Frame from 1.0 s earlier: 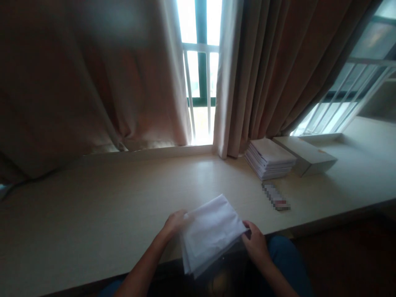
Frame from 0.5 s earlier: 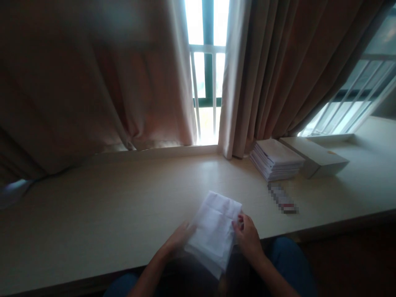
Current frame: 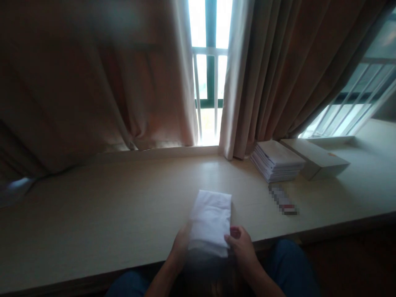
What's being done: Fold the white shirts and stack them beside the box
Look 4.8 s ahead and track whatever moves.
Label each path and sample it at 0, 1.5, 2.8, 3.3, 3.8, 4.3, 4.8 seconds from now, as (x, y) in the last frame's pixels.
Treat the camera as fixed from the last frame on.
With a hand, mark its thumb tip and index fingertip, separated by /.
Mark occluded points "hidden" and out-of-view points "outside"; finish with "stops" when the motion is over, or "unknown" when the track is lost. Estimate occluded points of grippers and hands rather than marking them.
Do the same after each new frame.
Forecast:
folded white shirt: (210, 223) (214, 217) (216, 220) (214, 208) (208, 176) (212, 214) (214, 215)
left hand: (196, 219)/(199, 226) (212, 224)/(207, 210) (200, 193)/(193, 192) (198, 189)/(198, 186) (193, 200)/(201, 190) (191, 221)/(200, 211) (213, 199)/(213, 190)
right hand: (225, 231)/(228, 228) (214, 218)/(217, 205) (215, 200)/(217, 188) (219, 184)/(218, 181) (221, 191)/(220, 191) (228, 222)/(224, 215) (216, 203)/(220, 192)

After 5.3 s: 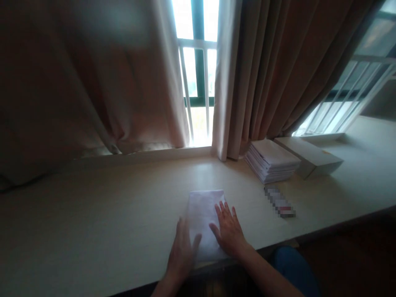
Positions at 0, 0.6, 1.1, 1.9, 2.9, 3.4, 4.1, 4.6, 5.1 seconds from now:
left hand: (197, 235)/(188, 219) (187, 240)/(183, 232) (200, 206)/(197, 197) (192, 256)/(181, 242) (199, 254)/(199, 239) (205, 251)/(210, 233) (234, 251)/(238, 230) (226, 255)/(223, 230) (211, 257)/(208, 234)
right hand: (210, 227)/(215, 207) (206, 241)/(210, 220) (205, 210)/(209, 197) (234, 264)/(236, 243) (217, 261)/(213, 243) (225, 273)/(225, 245) (206, 215)/(218, 203) (188, 254)/(191, 227) (173, 255)/(183, 230)

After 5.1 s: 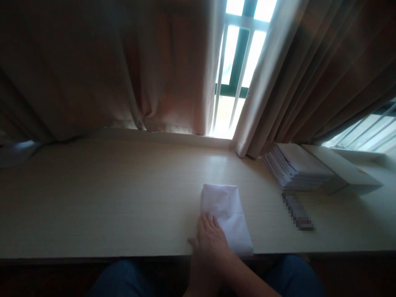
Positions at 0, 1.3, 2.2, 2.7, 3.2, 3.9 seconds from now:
folded white shirt: (225, 218) (224, 220) (224, 219) (225, 222) (228, 225) (230, 244)
left hand: (224, 246)/(225, 224) (214, 198)/(208, 187) (206, 259)/(200, 268) (207, 245)/(198, 246) (216, 215)/(212, 221) (213, 236)/(217, 228)
right hand: (190, 235)/(199, 214) (232, 200)/(236, 189) (215, 236)/(213, 220) (233, 241)/(233, 223) (242, 215)/(245, 219) (246, 232)/(242, 233)

